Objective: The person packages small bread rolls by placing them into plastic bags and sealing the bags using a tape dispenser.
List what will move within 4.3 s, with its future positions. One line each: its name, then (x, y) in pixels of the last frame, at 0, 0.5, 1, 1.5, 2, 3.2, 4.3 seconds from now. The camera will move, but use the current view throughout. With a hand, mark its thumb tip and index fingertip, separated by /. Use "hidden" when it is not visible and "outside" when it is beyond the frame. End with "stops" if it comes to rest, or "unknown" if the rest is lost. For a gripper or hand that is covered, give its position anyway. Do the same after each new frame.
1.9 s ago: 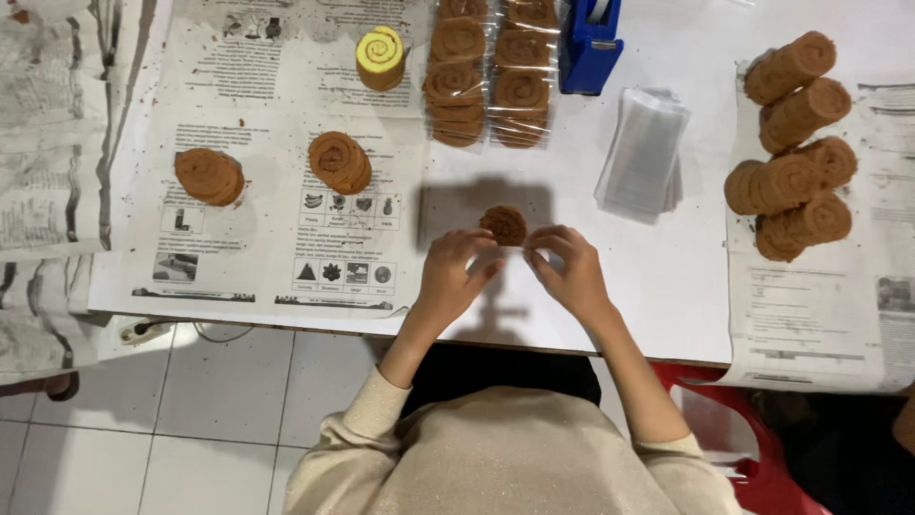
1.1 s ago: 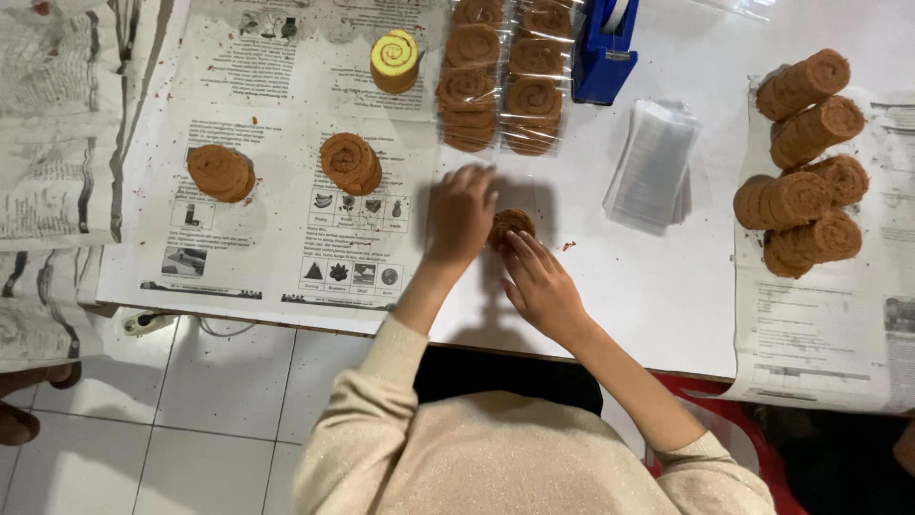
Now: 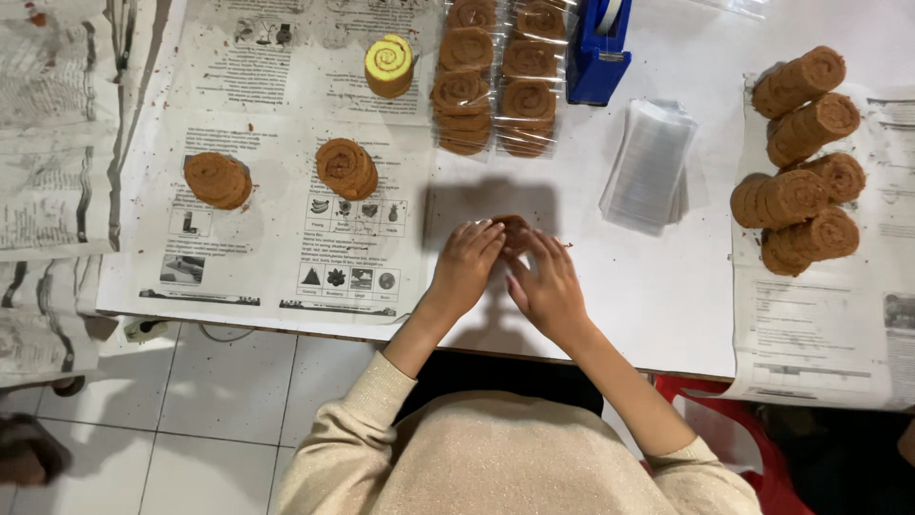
brown spiral bread slice: (510, 232) (509, 230) (518, 221) (518, 221) (516, 221) (517, 218) (503, 198)
clear plastic wrapper: (510, 236) (508, 234) (518, 223) (519, 223) (518, 223) (517, 220) (505, 197)
left hand: (493, 250)/(503, 238) (498, 255)/(505, 242) (507, 242)/(511, 234) (515, 240)/(516, 230) (514, 247)/(515, 229) (508, 244)/(514, 231) (487, 229)/(487, 207)
right hand: (506, 275)/(509, 255) (520, 252)/(517, 244) (632, 54)/(633, 44) (614, 31)/(623, 42) (608, 69)/(612, 70) (522, 233)/(523, 229) (514, 216)/(507, 199)

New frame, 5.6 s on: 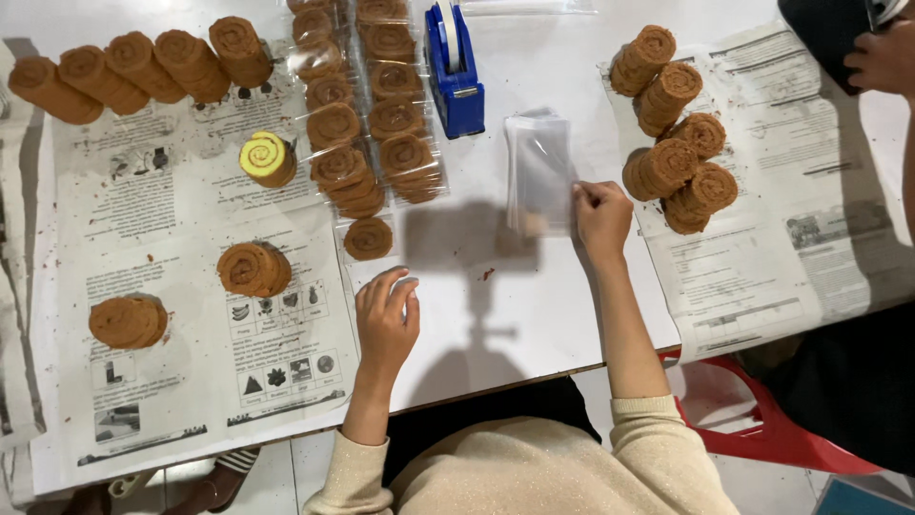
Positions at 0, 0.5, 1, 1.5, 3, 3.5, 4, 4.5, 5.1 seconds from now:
brown spiral bread slice: (246, 267) (246, 267) (246, 267) (244, 266) (418, 297) (423, 294) (424, 284) stops
clear plastic wrapper: (543, 175) (447, 283) (375, 304) hidden (390, 308) (401, 304) (402, 283) (408, 280) (416, 293)
left hand: (410, 291)/(417, 285) (445, 333)/(442, 305) (417, 346)/(418, 345) (415, 350)/(414, 344) (422, 350)/(425, 346) (429, 320)/(427, 317) (416, 284)/(417, 276) (412, 247)/(407, 249) (416, 306)/(421, 288)
right hand: (576, 189)/(578, 185) (482, 269)/(479, 262) (431, 279)/(430, 253) (258, 295)/(229, 241) (426, 327)/(403, 278) (454, 317)/(452, 295) (424, 340)/(416, 308) (424, 339)/(419, 305) (435, 325)/(434, 301)

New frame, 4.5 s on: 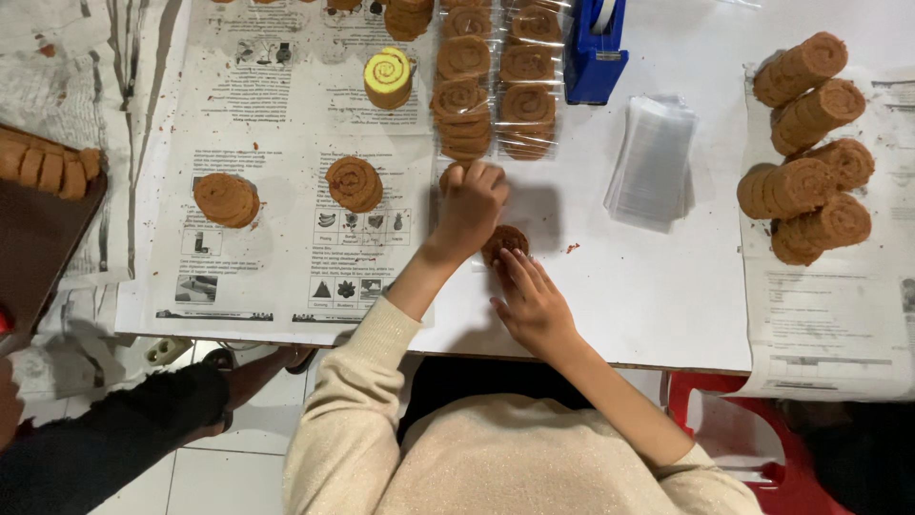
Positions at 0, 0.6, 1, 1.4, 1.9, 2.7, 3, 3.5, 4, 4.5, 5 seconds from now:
brown spiral bread slice: (506, 245) (508, 245) (510, 245) (537, 230) stops
clear plastic wrapper: (500, 233) (507, 248) (510, 247) (537, 231) stops
left hand: (498, 205)/(496, 206) (489, 263)/(500, 247) (496, 267)/(501, 252) (521, 250)/(529, 233) (531, 252)/(532, 230) (532, 250)/(535, 233) (527, 249)/(530, 235) (531, 250)/(532, 232) (531, 252)/(535, 235) (520, 264)/(537, 252) (520, 263)/(541, 251)
right hand: (491, 297)/(496, 263) (507, 286)/(512, 262) (521, 275)/(516, 255) (615, 99)/(645, 107) (592, 40)/(603, 47) (603, 72)/(607, 78) (606, 64)/(609, 77) (558, 194)/(558, 191) (545, 235)/(547, 237) (544, 238)/(550, 240) (547, 228)/(568, 213)

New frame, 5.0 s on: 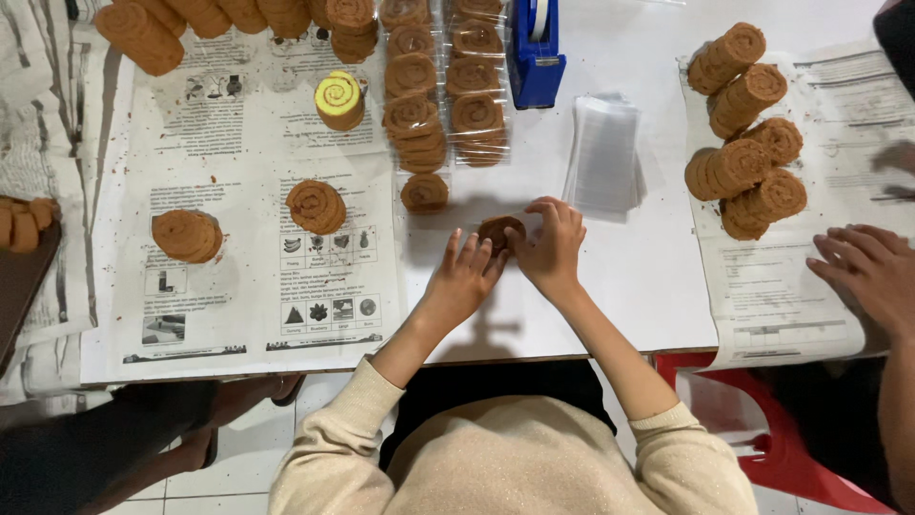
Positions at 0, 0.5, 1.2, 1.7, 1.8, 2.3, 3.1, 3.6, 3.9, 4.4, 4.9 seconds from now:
brown spiral bread slice: (500, 233) (496, 241) (425, 187) stops
clear plastic wrapper: (500, 236) (496, 244) (425, 187) stops
clear plastic wrapper: hidden hidden hidden (603, 159) (602, 159) (616, 168) (595, 239) (582, 259) (647, 238) (523, 255) (474, 253)
clear plastic wrapper: hidden hidden hidden hidden hidden (606, 160) (482, 225) (559, 137) (603, 145) (607, 154) (607, 154)
left hand: (488, 269)/(506, 255) (471, 256)/(480, 231) (428, 236)/(429, 206) (469, 248)/(475, 229) (470, 247)/(477, 231) (463, 244)/(474, 232) (509, 268)/(495, 234) (541, 185)/(546, 162) (593, 183)/(598, 168) (516, 253)/(515, 243) (484, 323)/(485, 306)
right hand: (510, 232)/(528, 215) (499, 243)/(513, 212) (438, 188)/(462, 172) (616, 175)/(638, 177) (620, 174)/(632, 181) (648, 166)/(646, 157) (609, 214)/(614, 210) (616, 250)/(616, 247) (635, 258)/(636, 253) (534, 251)/(535, 247) (501, 233)/(514, 215)

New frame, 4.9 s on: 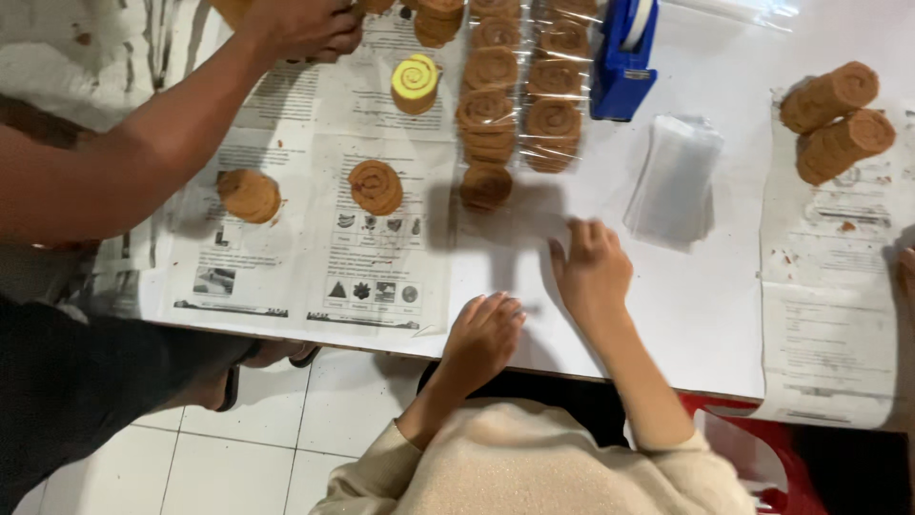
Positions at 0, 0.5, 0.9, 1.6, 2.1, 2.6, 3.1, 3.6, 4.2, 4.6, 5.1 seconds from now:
brown spiral bread slice: (373, 185) (374, 186) (377, 193) (377, 200) (521, 258) (541, 275) (542, 274) (542, 274) (542, 267) (548, 267) (551, 266)
clear plastic wrapper: (522, 260) hidden hidden hidden (507, 265) (531, 279) (544, 279) (539, 274) (539, 260) (542, 258) (550, 266)
left hand: (519, 332)/(523, 315) (515, 332)/(520, 317) (515, 328)/(515, 318) (511, 330)/(517, 317) (516, 333)/(522, 319) (514, 338)/(516, 319) (543, 311)/(535, 299) (525, 282)/(523, 271) (522, 275)/(517, 254) (544, 220)/(545, 218) (547, 251)/(544, 256)
right hand: (553, 245)/(571, 229) (377, 202)/(358, 156) (397, 213)/(366, 173) (391, 208)/(375, 198) (520, 280)/(507, 244) (542, 307)/(538, 238) (559, 307)/(559, 301) (557, 283)/(559, 275) (527, 305)/(528, 282) stops

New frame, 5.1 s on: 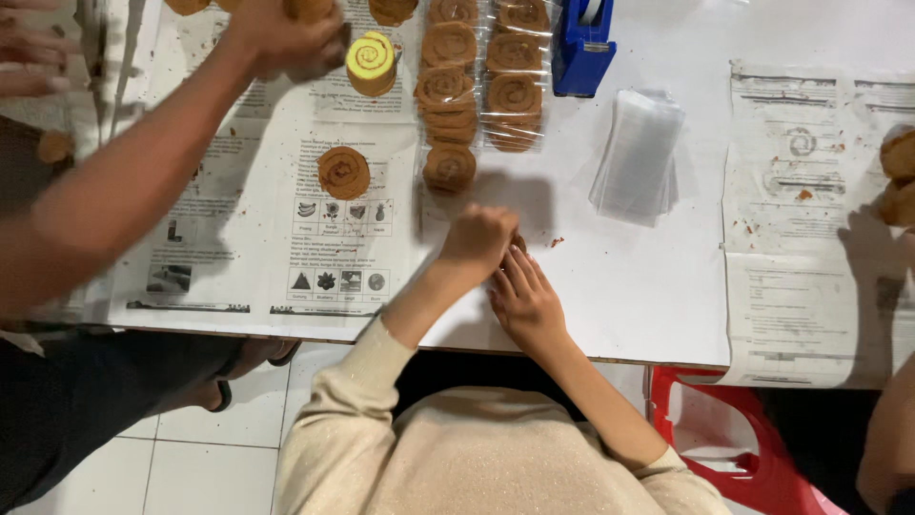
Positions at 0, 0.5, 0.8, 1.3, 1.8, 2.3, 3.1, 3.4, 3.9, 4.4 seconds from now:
brown spiral bread slice: (513, 246) (505, 248) (505, 246) (504, 248) (512, 235) stops
clear plastic wrapper: (512, 246) (505, 251) (505, 249) (506, 248) (511, 236) (511, 231) stops
left hand: (509, 231)/(507, 237) (496, 260)/(508, 246) (496, 259)/(505, 249) (494, 270)/(501, 259) (499, 252)/(505, 243) (501, 250)/(507, 239) (503, 247)/(508, 236) (504, 248)/(508, 238) stops
right hand: (493, 288)/(492, 263) (492, 282)/(497, 259) (491, 289)/(498, 270) (505, 284)/(504, 260) (605, 98)/(609, 79) (591, 30)/(591, 44) (585, 44)/(595, 49) (589, 56)/(595, 58) (591, 57)/(613, 38) (570, 116)/(607, 82)

